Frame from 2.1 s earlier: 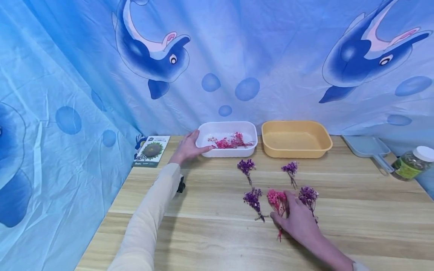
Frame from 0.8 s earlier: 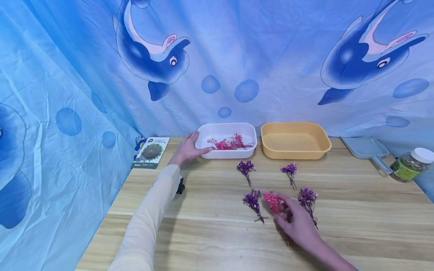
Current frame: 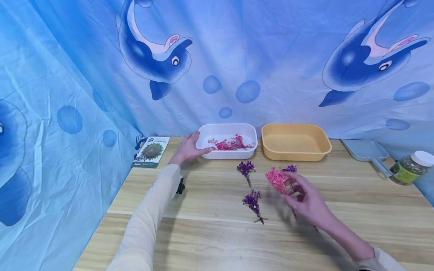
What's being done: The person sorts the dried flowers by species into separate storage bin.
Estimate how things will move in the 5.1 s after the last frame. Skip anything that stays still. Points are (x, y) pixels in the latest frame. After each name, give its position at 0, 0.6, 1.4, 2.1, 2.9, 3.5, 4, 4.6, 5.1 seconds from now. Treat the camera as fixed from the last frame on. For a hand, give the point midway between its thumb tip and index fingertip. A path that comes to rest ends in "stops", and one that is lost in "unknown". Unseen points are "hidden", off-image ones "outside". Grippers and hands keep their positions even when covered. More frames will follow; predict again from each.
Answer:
pink dried flower bunch: (279, 181) (267, 158) (245, 136) (227, 129) (217, 130) (216, 144) hidden hidden hidden
right hand: (280, 188) (268, 162) (247, 137) (227, 128) (215, 129) (214, 131) (235, 126) (295, 134) (324, 139)

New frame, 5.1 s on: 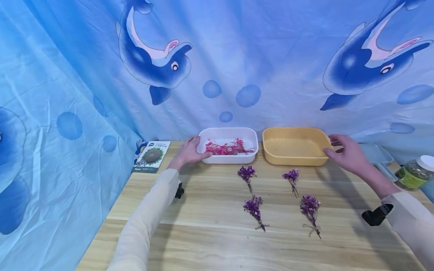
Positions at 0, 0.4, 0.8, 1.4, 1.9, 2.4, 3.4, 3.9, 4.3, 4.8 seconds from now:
left hand: (201, 144) (200, 144) (200, 144) (193, 141) (209, 162) (236, 174) (247, 173) stops

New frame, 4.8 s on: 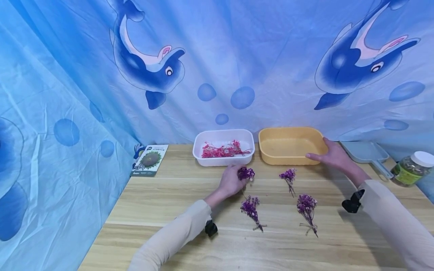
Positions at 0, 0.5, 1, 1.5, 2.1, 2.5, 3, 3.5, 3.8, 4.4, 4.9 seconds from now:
purple dried flower bunch: (245, 175) (247, 170) (253, 163) (266, 149) (282, 133) (287, 132) (291, 135) (291, 136) (292, 149) stops
left hand: (243, 175) (244, 170) (252, 163) (265, 147) (280, 131) (285, 130) (289, 134) (289, 135) (289, 135) (290, 145) (286, 168)

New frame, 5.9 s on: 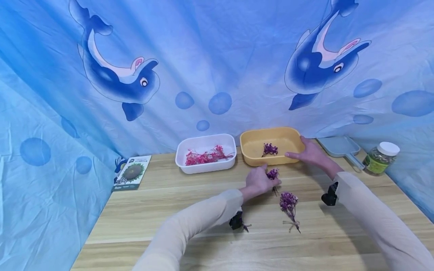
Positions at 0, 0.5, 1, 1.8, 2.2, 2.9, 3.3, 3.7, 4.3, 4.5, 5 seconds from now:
purple dried flower bunch: (273, 176) (274, 176) (274, 176) (275, 175) (276, 173) (270, 154) (266, 140) (265, 138) (260, 135) (263, 145) (259, 146)
left hand: (272, 175) (274, 179) (273, 179) (272, 180) (274, 175) (266, 155) (263, 141) (262, 138) (256, 135) stops

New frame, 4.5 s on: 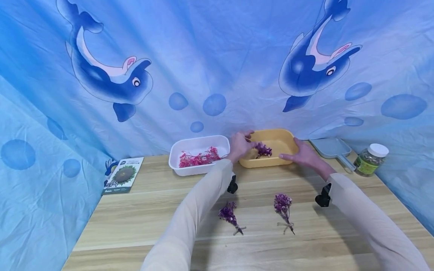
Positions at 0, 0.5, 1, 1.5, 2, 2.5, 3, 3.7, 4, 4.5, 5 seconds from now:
purple dried flower bunch: (258, 146) (253, 147) (249, 148) (244, 149) stops
purple dried flower bunch: (229, 215) (229, 215) (229, 215) (229, 215) (229, 215) (229, 215) (229, 213) (227, 210) (227, 208) (232, 198) (238, 184)
left hand: (252, 137) (252, 137) (254, 141) (243, 161) (231, 188) (223, 205) (225, 209) (225, 213) (225, 209) (231, 197) (238, 182)

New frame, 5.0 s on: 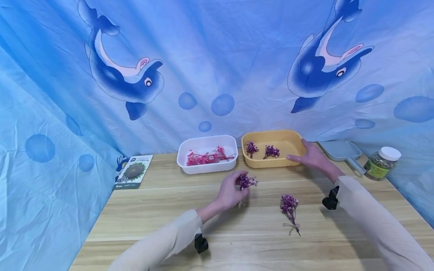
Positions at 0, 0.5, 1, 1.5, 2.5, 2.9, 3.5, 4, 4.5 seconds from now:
purple dried flower bunch: (245, 183) (255, 160) (267, 144) (277, 136) (296, 153) stops
left hand: (245, 182) (257, 159) (268, 143) (277, 134) (286, 134) (283, 137) (279, 155) (279, 182) (286, 201)

